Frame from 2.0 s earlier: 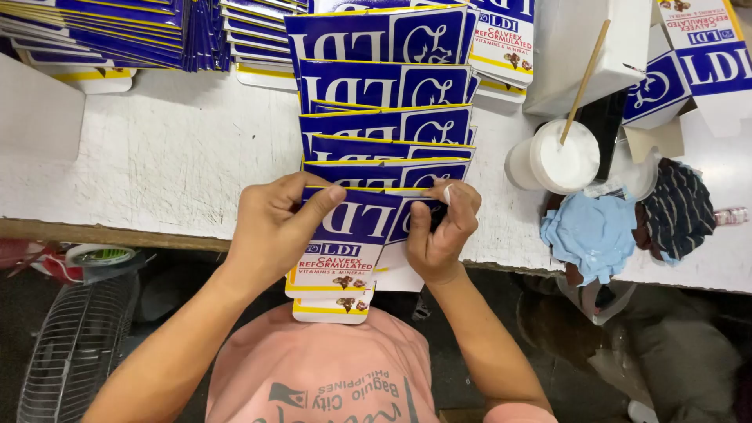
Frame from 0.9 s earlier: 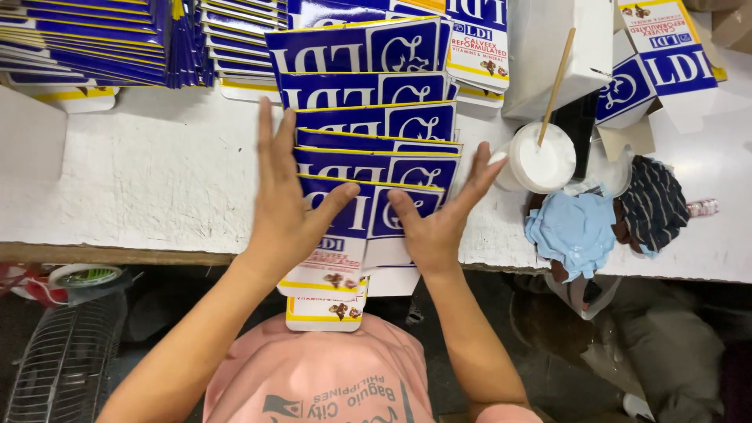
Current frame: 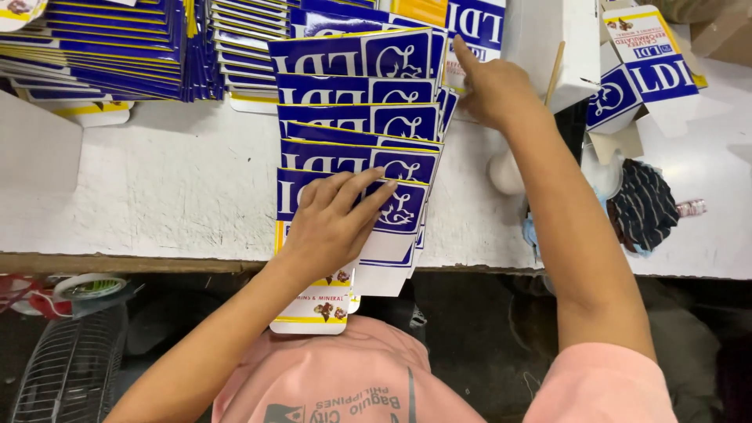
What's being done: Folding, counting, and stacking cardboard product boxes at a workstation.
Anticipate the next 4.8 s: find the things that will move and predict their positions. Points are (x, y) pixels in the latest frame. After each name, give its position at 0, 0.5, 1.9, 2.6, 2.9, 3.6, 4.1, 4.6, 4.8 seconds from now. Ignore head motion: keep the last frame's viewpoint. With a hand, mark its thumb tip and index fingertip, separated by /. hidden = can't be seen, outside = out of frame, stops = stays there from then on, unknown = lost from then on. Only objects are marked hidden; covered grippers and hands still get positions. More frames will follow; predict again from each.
blue and white LDI carton: (474, 38) (667, 99) (422, 271) (415, 271) (436, 262) (433, 254) (425, 238) (360, 240) (369, 216)
left hand: (373, 212)/(394, 184) (346, 223)/(364, 162) (388, 222)/(359, 168) (375, 202)/(347, 187) (366, 189)/(366, 189) (376, 220)/(379, 196) (355, 216)/(345, 137) (350, 216)/(354, 200) (336, 186)/(318, 154)
right hand: (467, 105)/(460, 34) (607, 103)/(591, 107) (476, 277)/(457, 153) (459, 285)/(443, 142) (496, 269)/(476, 138) (504, 231)/(462, 156) (464, 201)/(508, 113) (433, 202)/(457, 154) (437, 171)/(465, 145)

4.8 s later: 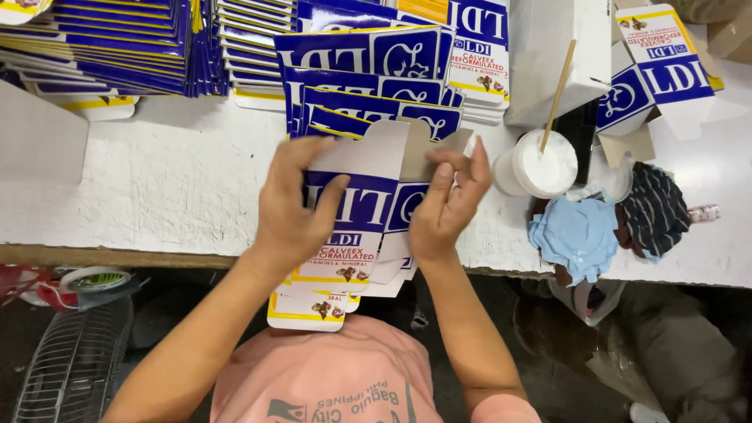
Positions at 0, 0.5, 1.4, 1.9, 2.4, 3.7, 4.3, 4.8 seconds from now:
blue and white LDI carton: (374, 209) (381, 204) (386, 191) (373, 188) (386, 191) (341, 225) stops
blue and white LDI carton: (476, 42) (476, 42) (476, 42) (476, 42) (476, 42) (478, 38) (477, 28) (451, 234)
left hand: (341, 179)/(323, 146) (371, 211)/(328, 150) (370, 208)/(330, 146) (371, 211)/(321, 148) (371, 207)/(322, 155) (379, 215)/(396, 183) (386, 214)/(402, 180) (400, 204)/(376, 145)
right hand: (442, 165)/(472, 139) (454, 194)/(510, 135) (477, 181)/(463, 139) (385, 182)/(358, 148) (468, 176)/(480, 134) (482, 48)/outside outside (510, 262)/(584, 175)

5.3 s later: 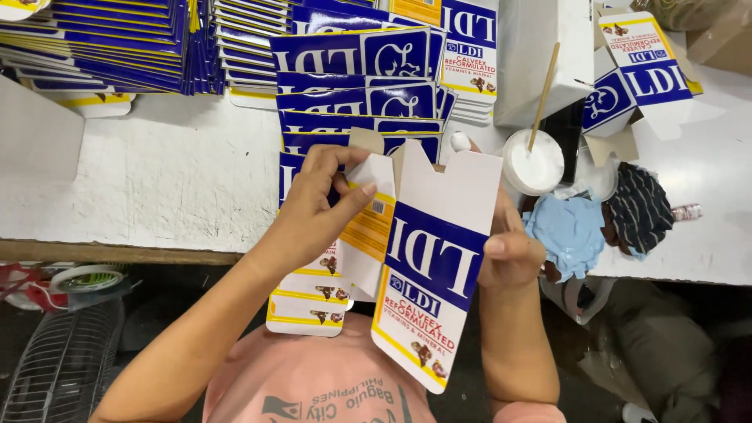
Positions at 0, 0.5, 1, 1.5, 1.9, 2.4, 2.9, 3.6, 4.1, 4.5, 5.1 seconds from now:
blue and white LDI carton: (423, 253) (421, 233) (351, 214) (376, 192) (380, 187) (375, 186) (366, 186) (375, 211) (383, 218) (387, 219) (356, 215)
left hand: (371, 191)/(363, 158) (329, 172)/(343, 144) (333, 194)/(340, 156) (369, 215)/(331, 147) (372, 210)/(326, 144) (369, 210)/(320, 146) (368, 209)/(310, 145) (350, 192)/(346, 161) (374, 204)/(370, 164) (368, 201)/(372, 188) (321, 182)/(288, 125)
right hand: (489, 246)/(458, 144) (472, 209)/(507, 111) (421, 167)/(448, 135) (446, 175)/(504, 128) (441, 189)/(493, 131) (433, 181)/(431, 138) (420, 174)/(418, 134) (478, 183)/(512, 149) (460, 172)/(487, 141) (457, 183)/(484, 151) (384, 172)/(444, 134)

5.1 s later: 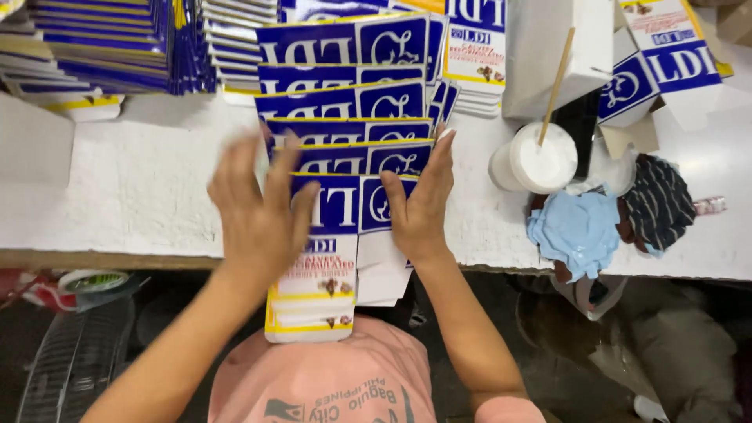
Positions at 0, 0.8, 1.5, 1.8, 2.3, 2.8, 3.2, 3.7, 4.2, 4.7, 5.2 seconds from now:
blue and white LDI carton: (347, 235) (320, 258) (320, 258) (320, 258) hidden hidden hidden hidden hidden hidden hidden
blue and white LDI carton: (474, 33) (467, 9) (431, 240) (425, 273) (364, 259) (346, 238) (371, 212) (373, 210) (364, 217) (371, 247) (364, 259)
left hand: (315, 188)/(274, 132) (362, 237)/(375, 204) (384, 233)/(348, 154) (388, 242)/(361, 168) (351, 240)/(333, 179) (322, 216)/(322, 174) (366, 235)/(310, 162) (367, 230)/(318, 165) (363, 226)/(306, 167) (357, 227)/(324, 191) (342, 225)/(330, 229)
right hand: (382, 175)/(447, 134) (442, 30)/outside (473, 268)/(542, 170) (498, 266)/(479, 141) (417, 210)/(505, 165) (431, 185)/(461, 138) (459, 177)/(510, 132) (437, 191)/(441, 149) (341, 200)/(322, 158) (460, 208)/(509, 167) (447, 218)/(490, 162)

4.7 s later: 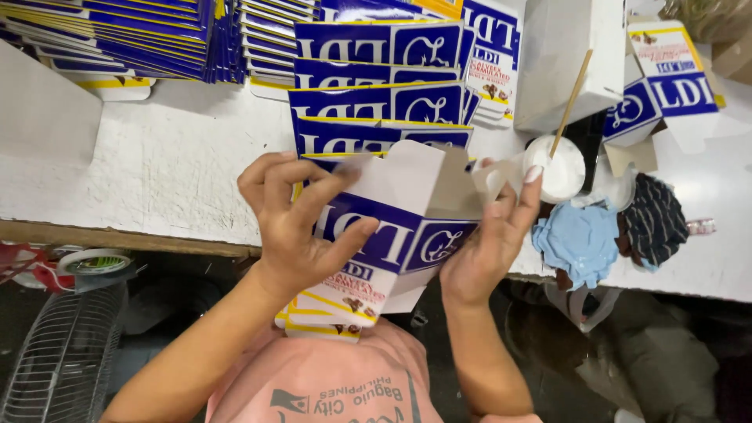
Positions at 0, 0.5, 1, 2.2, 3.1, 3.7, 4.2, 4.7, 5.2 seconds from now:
blue and white LDI carton: (388, 235) (379, 248) (368, 250) (369, 234) (369, 234) (375, 209) (367, 226) (377, 213) (380, 215)
bunch of folded LDI cartons: (380, 108) (380, 108) (380, 108) (380, 108) (380, 108) (425, 102) (411, 131) (420, 83) (430, 78)
left hand: (378, 213)/(349, 176) (365, 210)/(351, 214) (353, 202)/(329, 217) (391, 217)/(382, 163) (392, 219)/(383, 166) (401, 173)/(386, 118) (458, 128)/(420, 108) (385, 198)/(381, 99) (400, 165)/(383, 99)
right hand: (477, 200)/(524, 163) (466, 208)/(508, 156) (440, 220)/(442, 179) (549, 200)/(579, 170) (574, 251)/(582, 247) (395, 190)/(468, 159) (411, 199)/(476, 174) (410, 149)/(445, 87) (405, 116)/(419, 70)

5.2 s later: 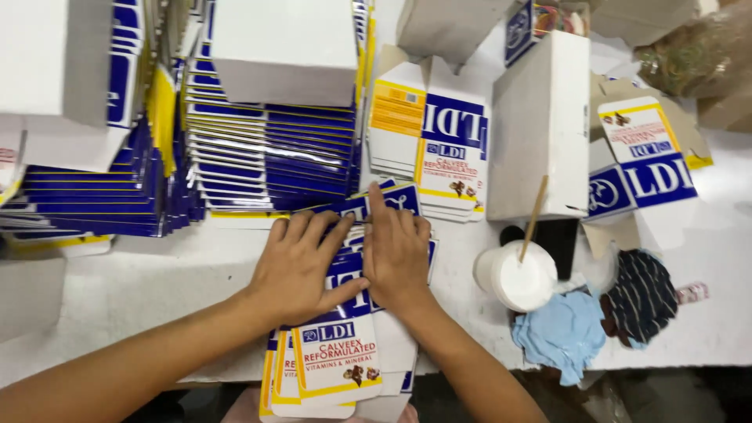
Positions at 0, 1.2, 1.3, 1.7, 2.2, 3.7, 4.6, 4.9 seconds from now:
blue and white LDI carton: (353, 323) (339, 363) (336, 369) hidden hidden hidden hidden hidden
bunch of folded LDI cartons: (350, 300) (342, 344) (341, 349) (369, 307) (364, 333) (345, 320) (337, 285) (349, 276)
left hand: (366, 285)/(347, 213) (335, 378)/(348, 281) (336, 391)/(345, 291) (318, 374)/(355, 296) (331, 348)/(295, 285) (325, 365)/(366, 284) (319, 333)/(297, 270) (315, 334)/(279, 272)
right hand: (372, 226)/(383, 182) (491, 307)/(448, 242) (484, 293)/(428, 238) (505, 287)/(436, 235) (463, 285)/(469, 243) (352, 376)/(388, 281) (341, 341)/(368, 242) (350, 340)/(467, 244)

